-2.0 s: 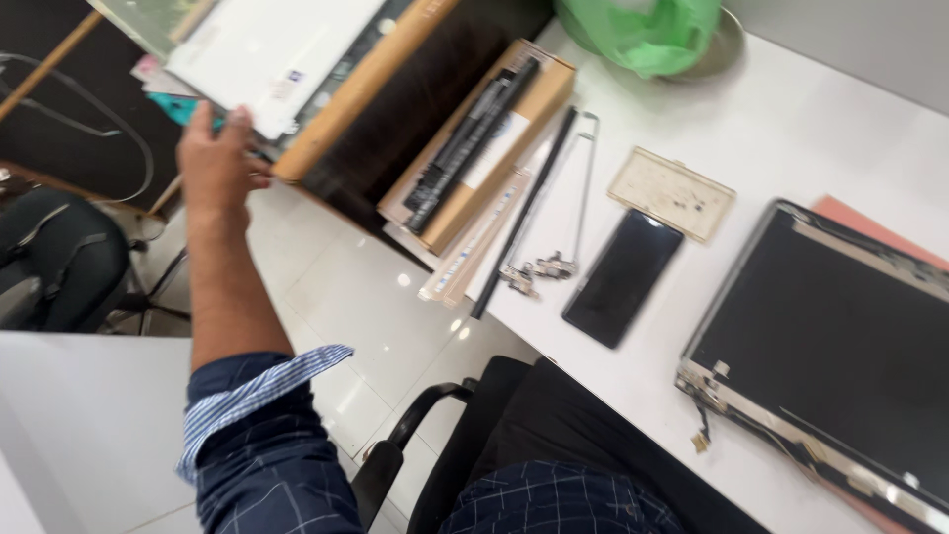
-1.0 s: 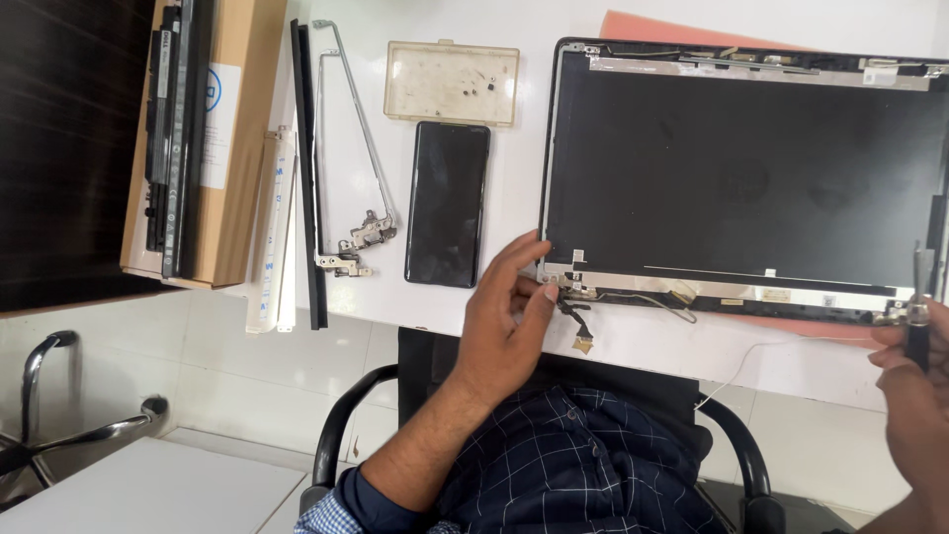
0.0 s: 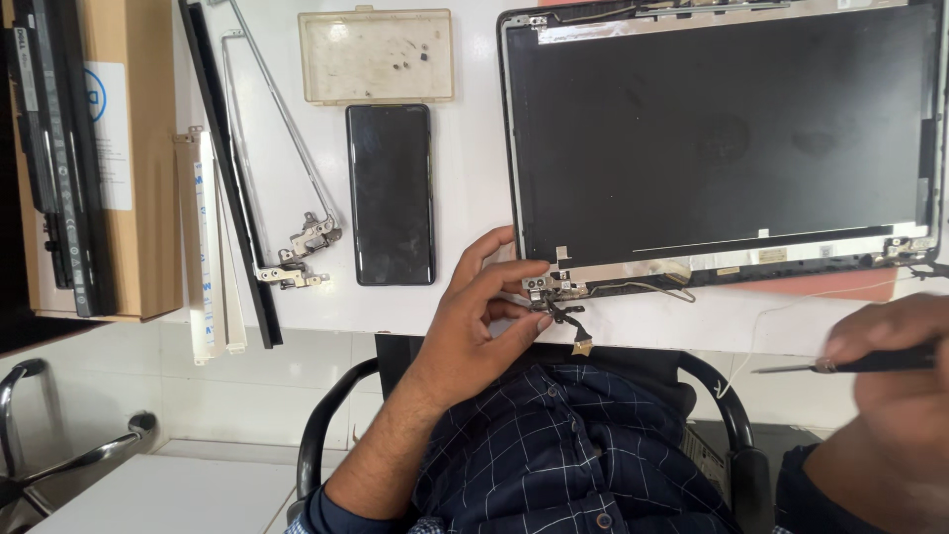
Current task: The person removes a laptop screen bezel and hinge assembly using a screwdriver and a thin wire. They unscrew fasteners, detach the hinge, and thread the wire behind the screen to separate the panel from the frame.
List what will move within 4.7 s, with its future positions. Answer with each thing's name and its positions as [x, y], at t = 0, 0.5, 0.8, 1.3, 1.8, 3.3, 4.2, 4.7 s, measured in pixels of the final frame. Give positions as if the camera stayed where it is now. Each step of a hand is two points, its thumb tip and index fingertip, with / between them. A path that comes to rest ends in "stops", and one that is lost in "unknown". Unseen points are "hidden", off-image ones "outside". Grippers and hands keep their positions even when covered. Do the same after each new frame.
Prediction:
black screwdriver with red cap: [867, 362] [662, 306] [640, 301] [640, 289] hidden [634, 287] [681, 249] [700, 216]
metal hinge with long rail: [531, 261] [520, 256] [517, 257] [498, 248] stops
left hand: [543, 325]/[544, 270] [542, 316]/[552, 282] [540, 312]/[553, 277] [531, 297]/[548, 261] [512, 271]/[532, 232] [549, 305]/[558, 271] [537, 278]/[523, 230] [422, 113]/[407, 95]
right hand: [927, 321]/[873, 339] [707, 322]/[702, 273] [672, 321]/[668, 271] [629, 310]/[646, 262] [596, 304]/[580, 253] [650, 330]/[641, 270] [744, 280]/[752, 245] [730, 243]/[746, 210]

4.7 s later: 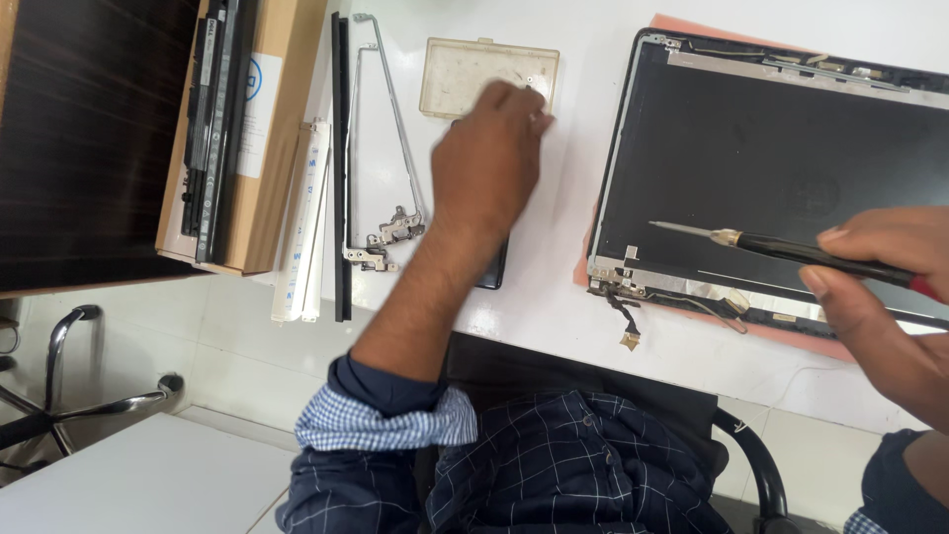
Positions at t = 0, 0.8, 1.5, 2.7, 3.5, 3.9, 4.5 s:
black screwdriver with red cap: [786, 249] [672, 289] [661, 288] [643, 267] [710, 231] [685, 259] [648, 285]
left hand: [547, 122]/[538, 106] [588, 278]/[584, 232] [588, 280]/[587, 233] [581, 283]/[594, 264] [552, 173]/[553, 160] [528, 176]/[527, 155] [582, 283]/[588, 253]
right hand: [812, 278]/[832, 249] [683, 316]/[700, 290] [656, 324]/[654, 261] [720, 323]/[663, 290] [755, 269]/[747, 240] [719, 297]/[724, 266] [663, 321]/[678, 296]

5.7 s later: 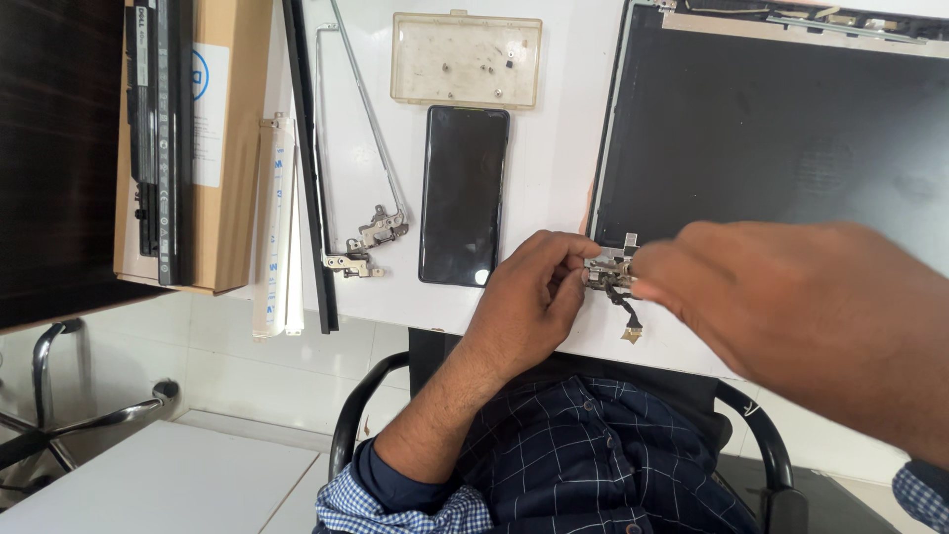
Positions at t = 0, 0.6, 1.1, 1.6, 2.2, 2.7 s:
black screwdriver with red cap: hidden hidden hidden hidden [702, 247] [829, 248]
left hand: [580, 279]/[594, 250] [580, 274]/[592, 253] [583, 272]/[591, 253] [586, 274]/[595, 256] [591, 263]/[590, 256] [493, 101]/[495, 98]
right hand: [680, 325]/[659, 284] [666, 313]/[659, 275] [662, 309]/[646, 262] [668, 312]/[641, 258] [747, 288]/[737, 251] [842, 258]/[854, 245]

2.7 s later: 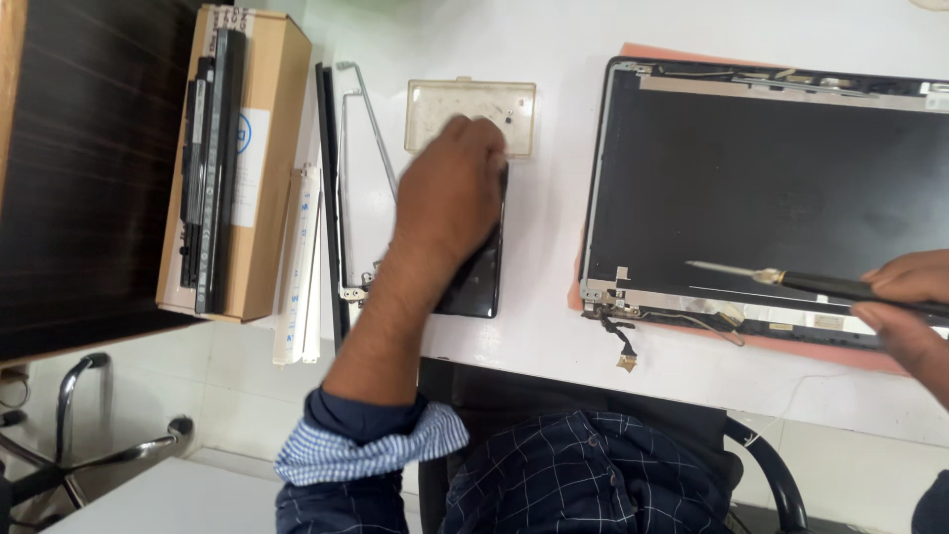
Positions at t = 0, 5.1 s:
black screwdriver with red cap: [816, 283] [712, 89]
left hand: [496, 154]/[498, 151] [499, 112]/[491, 111]
right hand: [828, 293]/[839, 280] [765, 94]/[773, 89]

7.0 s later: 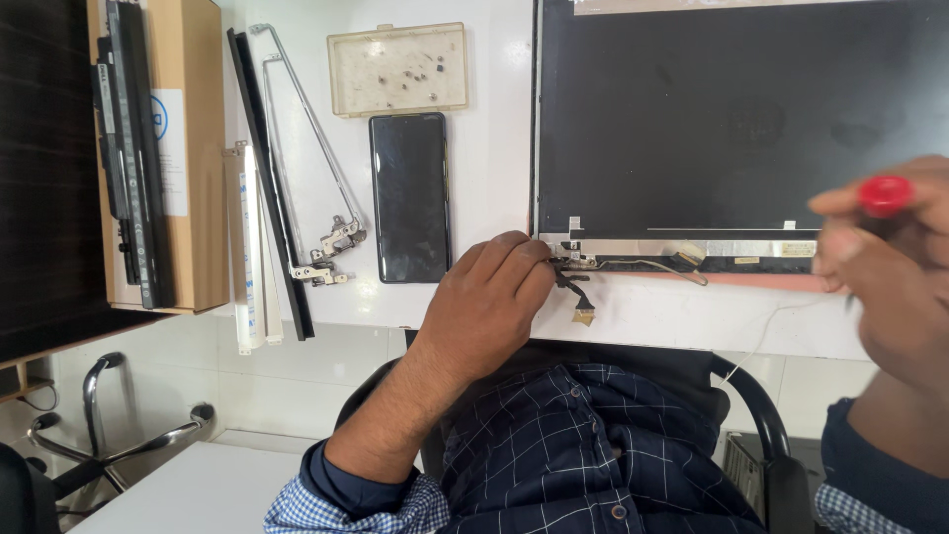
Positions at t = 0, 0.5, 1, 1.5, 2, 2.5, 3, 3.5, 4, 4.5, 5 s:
black screwdriver with red cap: [875, 223] [634, 277] [601, 309] [609, 329] [621, 334] [587, 323] [585, 324] [585, 332] [601, 328] [601, 328] [709, 361]
display cable with gold connector: [580, 294] [580, 294] [580, 294] [583, 288] [590, 295] [563, 263] [559, 264] [563, 265] [564, 264] [568, 267] [582, 281]
left hand: [536, 280]/[541, 270] [542, 280]/[538, 274] [543, 279]/[536, 276] [538, 274]/[534, 274] [547, 285]/[545, 249] [559, 284]/[533, 190] [566, 281]/[527, 186] [563, 283]/[525, 186] [566, 281]/[536, 189] [550, 246]/[542, 194] [555, 233]/[539, 180]
right hand: [839, 235]/[835, 223] [611, 299]/[616, 261] [567, 323]/[603, 287] [590, 307]/[604, 299] [577, 320]/[607, 290] [568, 291]/[564, 274] [580, 282]/[567, 270] [583, 293]/[564, 273] [579, 286]/[575, 273] [587, 295]/[574, 279] [639, 304]/[644, 281]

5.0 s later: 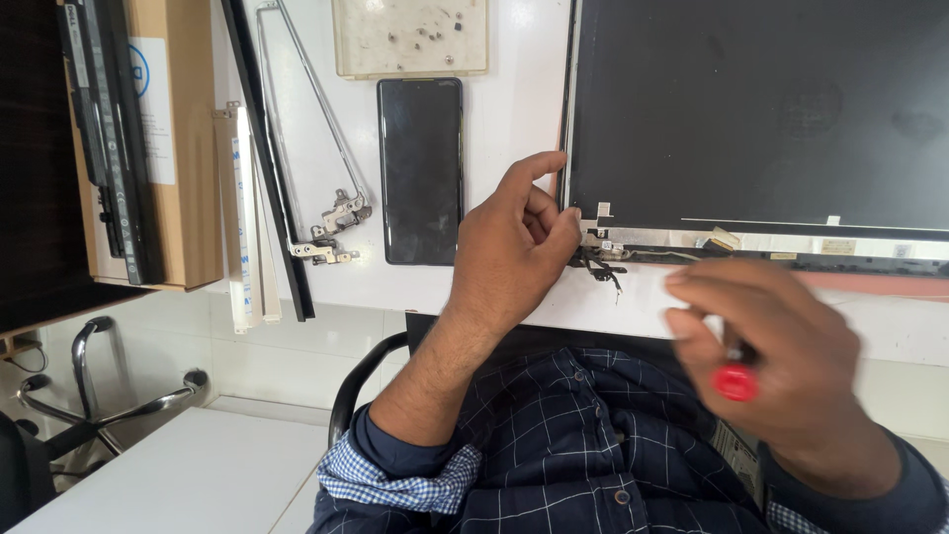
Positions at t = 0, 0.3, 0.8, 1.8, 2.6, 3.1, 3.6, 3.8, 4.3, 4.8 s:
black screwdriver with red cap: [735, 363] [728, 313] [679, 314] [651, 316] [637, 292] [649, 274] [686, 287] [682, 285] [703, 286] [704, 289]
metal hinge with long rail: [566, 202] [566, 198] [575, 200] [586, 204] [589, 203] [567, 198] stops
display cable with gold connector: [602, 271] [602, 271] [602, 271] [591, 259] [597, 255] [599, 251] [633, 259] stops
left hand: [574, 217]/[559, 159] [572, 216]/[560, 156] [580, 219]/[572, 163] [583, 228]/[585, 207] [585, 221]/[595, 186] [569, 217]/[569, 188] stops
right hand: [663, 299]/[671, 275] [678, 278]/[682, 252] [643, 291]/[645, 261] [643, 296]/[601, 265] [636, 279]/[616, 258] [629, 265]/[615, 248] [636, 280]/[639, 250] [645, 272]/[644, 253] [662, 267]/[658, 250] [655, 268]/[648, 247]

